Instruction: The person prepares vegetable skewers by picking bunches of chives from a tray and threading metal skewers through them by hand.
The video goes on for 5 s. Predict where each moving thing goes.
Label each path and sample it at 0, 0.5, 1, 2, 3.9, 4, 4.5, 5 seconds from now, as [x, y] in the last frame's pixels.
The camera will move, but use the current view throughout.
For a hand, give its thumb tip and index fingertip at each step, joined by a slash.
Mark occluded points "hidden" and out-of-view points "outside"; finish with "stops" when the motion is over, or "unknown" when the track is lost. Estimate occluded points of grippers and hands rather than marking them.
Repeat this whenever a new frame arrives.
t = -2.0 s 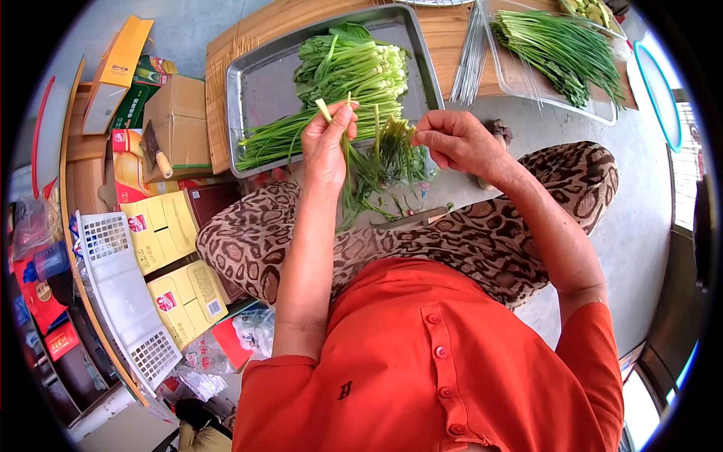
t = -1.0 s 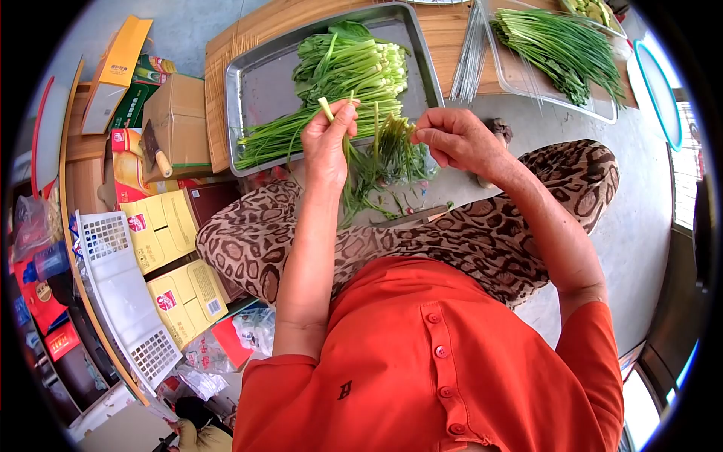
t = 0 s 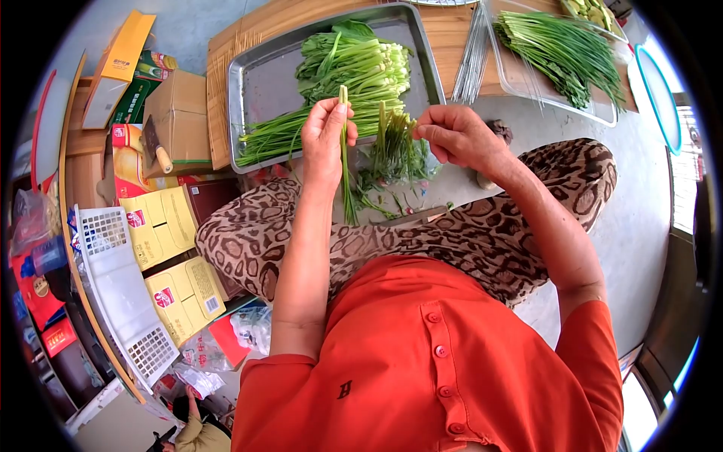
small bunch of chives: [345, 147] [344, 146] [344, 148] hidden [346, 151] [345, 151] [365, 153] hidden

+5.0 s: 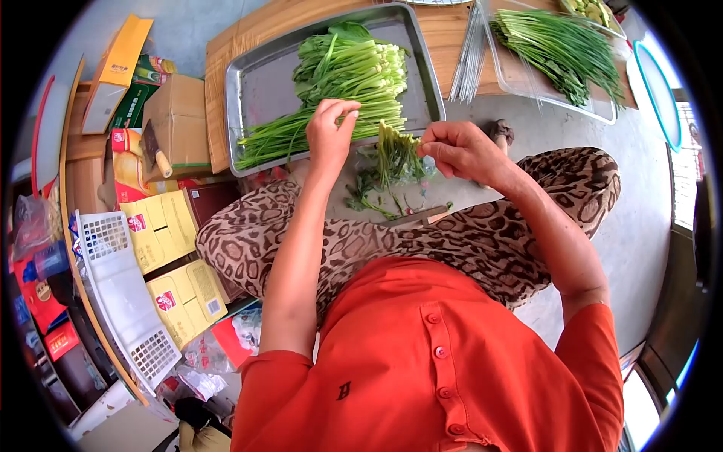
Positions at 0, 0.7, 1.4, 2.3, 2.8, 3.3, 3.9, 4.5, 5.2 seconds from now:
small bunch of chives: hidden hidden [185, 98] [341, 154] [344, 154] [340, 155] [336, 156] [331, 142] [335, 155]
left hand: [356, 115]/[356, 105] [362, 106]/[360, 96] [177, 68]/[177, 58] [337, 114]/[340, 113] [342, 116]/[345, 110] unknown
right hand: [427, 149]/[428, 158] [420, 149]/[423, 157] [419, 143]/[420, 152] stops

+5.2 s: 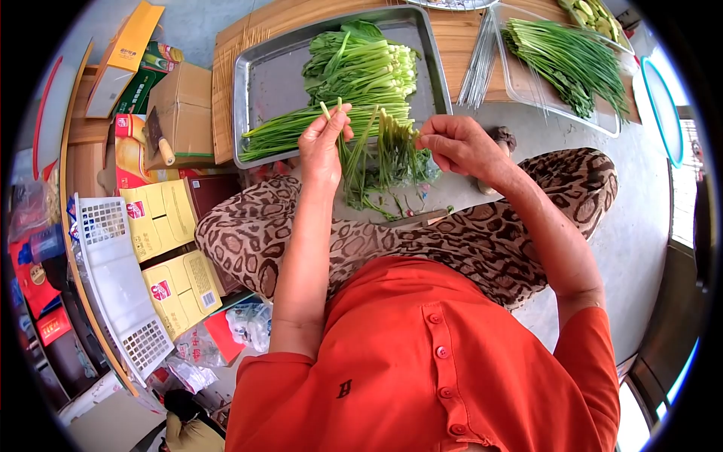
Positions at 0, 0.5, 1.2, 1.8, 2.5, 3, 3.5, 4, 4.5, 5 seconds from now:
small bunch of chives: [342, 150] [352, 150] [351, 151] [357, 153] [341, 159] [353, 151] [351, 151] [353, 147] hidden hidden
left hand: [343, 113]/[348, 106] [355, 113]/[359, 105] [356, 112]/[359, 105] [368, 119]/[368, 110] [345, 114]/[354, 106] [352, 113]/[362, 109] [351, 113]/[362, 109] [358, 113]/[360, 103] [365, 119]/[369, 109] [384, 133]/[387, 122]

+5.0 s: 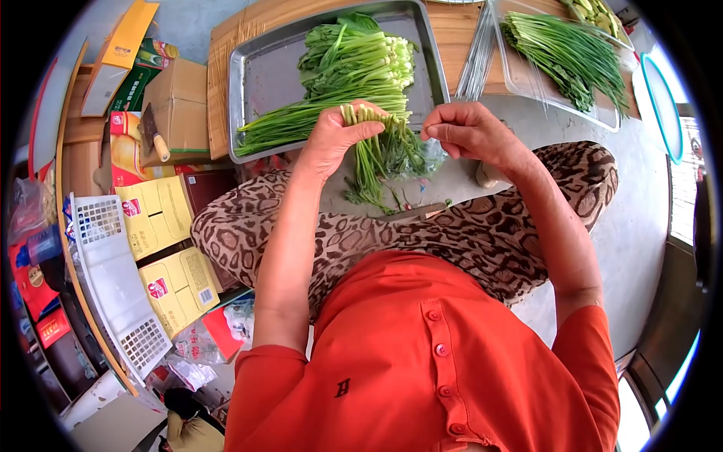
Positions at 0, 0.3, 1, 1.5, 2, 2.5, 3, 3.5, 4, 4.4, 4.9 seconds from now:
metal skewer threaded with chives: [382, 136] [384, 140] [388, 141] [388, 144] [390, 145] [388, 145] [417, 142] [420, 153] [416, 136] [408, 123] [398, 122]
small bunch of chives: hidden hidden hidden hidden hidden hidden hidden hidden [281, 55] [279, 58] [348, 132]
left hand: [381, 125]/[384, 114] [393, 135]/[389, 125] [376, 124]/[387, 121] [382, 130]/[392, 122] [393, 135]/[396, 129] [402, 139]/[400, 129] [336, 123]/[340, 117] [368, 102]/[368, 88] [289, 42]/[291, 35] [283, 28]/[280, 24] [342, 91]/[345, 87]
right hand: [430, 131]/[425, 140] [430, 134]/[426, 142] [433, 132]/[430, 141] [429, 135]/[426, 145] [431, 137]/[428, 146] [425, 133]/[424, 146] [455, 154]/[455, 160] [452, 155]/[454, 162] [447, 139]/[448, 147] [445, 127]/[447, 137] [435, 125]/[435, 136]

